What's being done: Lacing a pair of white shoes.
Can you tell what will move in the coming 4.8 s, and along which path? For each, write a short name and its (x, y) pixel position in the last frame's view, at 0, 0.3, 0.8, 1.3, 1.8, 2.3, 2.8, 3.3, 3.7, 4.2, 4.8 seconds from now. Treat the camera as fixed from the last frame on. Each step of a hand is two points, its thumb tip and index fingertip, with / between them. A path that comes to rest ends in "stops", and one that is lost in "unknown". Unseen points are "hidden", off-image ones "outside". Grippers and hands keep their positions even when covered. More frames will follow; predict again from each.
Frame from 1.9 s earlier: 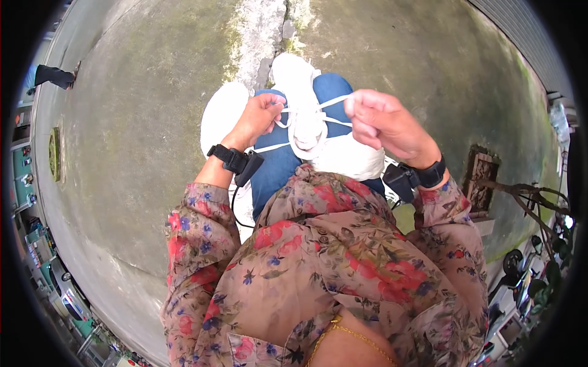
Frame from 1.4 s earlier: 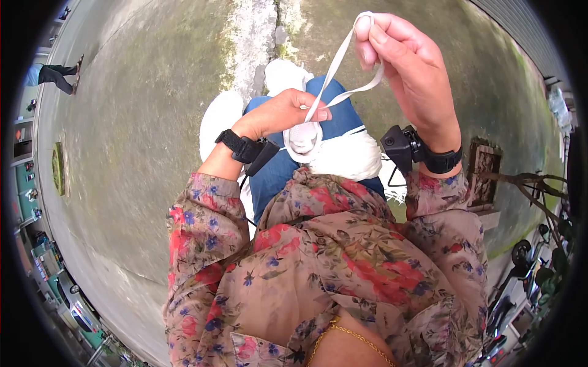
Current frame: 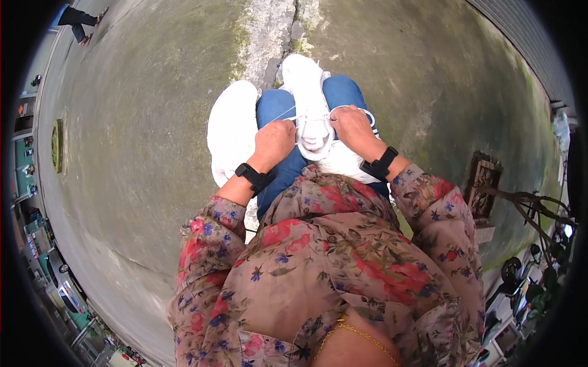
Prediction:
white shoe upper: (232, 124) (232, 124) (232, 124) (232, 124) (232, 124) (233, 120) (174, 173) (155, 199) (224, 176) (318, 108) (289, 84)
white shoelace: hidden hidden hidden hidden hidden hidden (329, 79) hidden hidden hidden (365, 81)
left hand: (291, 129)/(288, 132) (300, 127)/(298, 129) (299, 134)/(297, 133) (315, 100)/(312, 101) (263, 84)/(256, 75) (214, 115)/(208, 119) (198, 141)/(196, 152) (245, 174)/(237, 183) (245, 151)/(252, 149) (271, 147)/(266, 121) (302, 131)/(298, 117)
right hand: (335, 122)/(337, 122) (332, 122)/(335, 121) (332, 132)/(332, 130) (323, 100)/(326, 102) (337, 92)/(341, 93) (340, 152)/(340, 150) (385, 90)/(377, 79) (236, 149)/(255, 164) (261, 139)/(278, 151) (350, 68)/(341, 68) (405, 61)/(397, 60)

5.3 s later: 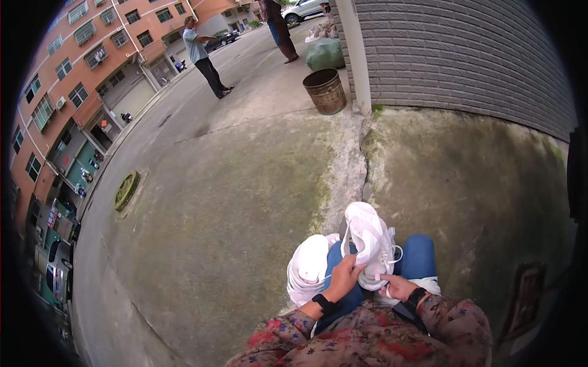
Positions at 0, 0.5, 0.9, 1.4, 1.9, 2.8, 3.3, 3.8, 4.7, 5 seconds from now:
white shoe upper: (365, 237) (378, 251) (374, 251) (374, 246) (376, 245) (374, 247) (369, 251) (370, 248) (368, 237) (368, 237)
white shoelace: hidden hidden hidden (435, 252) (414, 251) (414, 251) (414, 251) (410, 234) (390, 236) (406, 243)
left hand: (363, 267)/(360, 259) (363, 294)/(369, 282) (365, 290)/(373, 277) (365, 282)/(378, 272) (368, 284)/(374, 274) (366, 268)/(362, 260) (356, 266)/(353, 261) (365, 265)/(365, 265) (389, 250)/(387, 248) (397, 259)/(394, 258)
right hand: (380, 276)/(380, 277) (381, 275)/(379, 277) (390, 271)/(383, 274) (457, 219)/(454, 211) (387, 264)/(395, 258) (384, 267)/(394, 265) (376, 276)/(385, 271) (390, 240)/(387, 237) (394, 230)/(386, 234) (428, 214)/(421, 216)

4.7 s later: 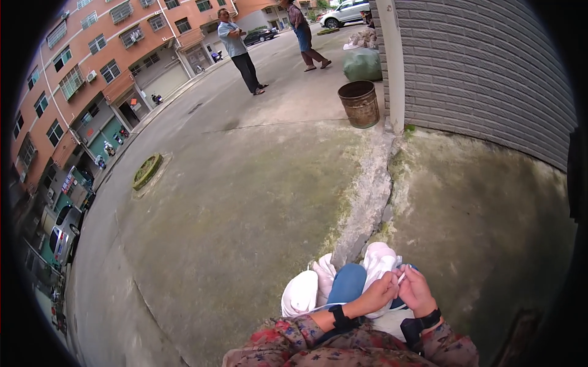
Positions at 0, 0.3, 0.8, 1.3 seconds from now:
white shoe upper: (379, 271) (379, 271) (378, 277) (381, 284)
white shoelace: (401, 278) (415, 288) (453, 274) (399, 281)
left hand: (397, 287)/(395, 285) (403, 298)/(400, 297) (373, 272)/(373, 271) (376, 280)/(376, 274)
right hand: (406, 268)/(397, 271) (442, 257)/(435, 258) (492, 226)/(493, 218) (398, 281)/(397, 284)

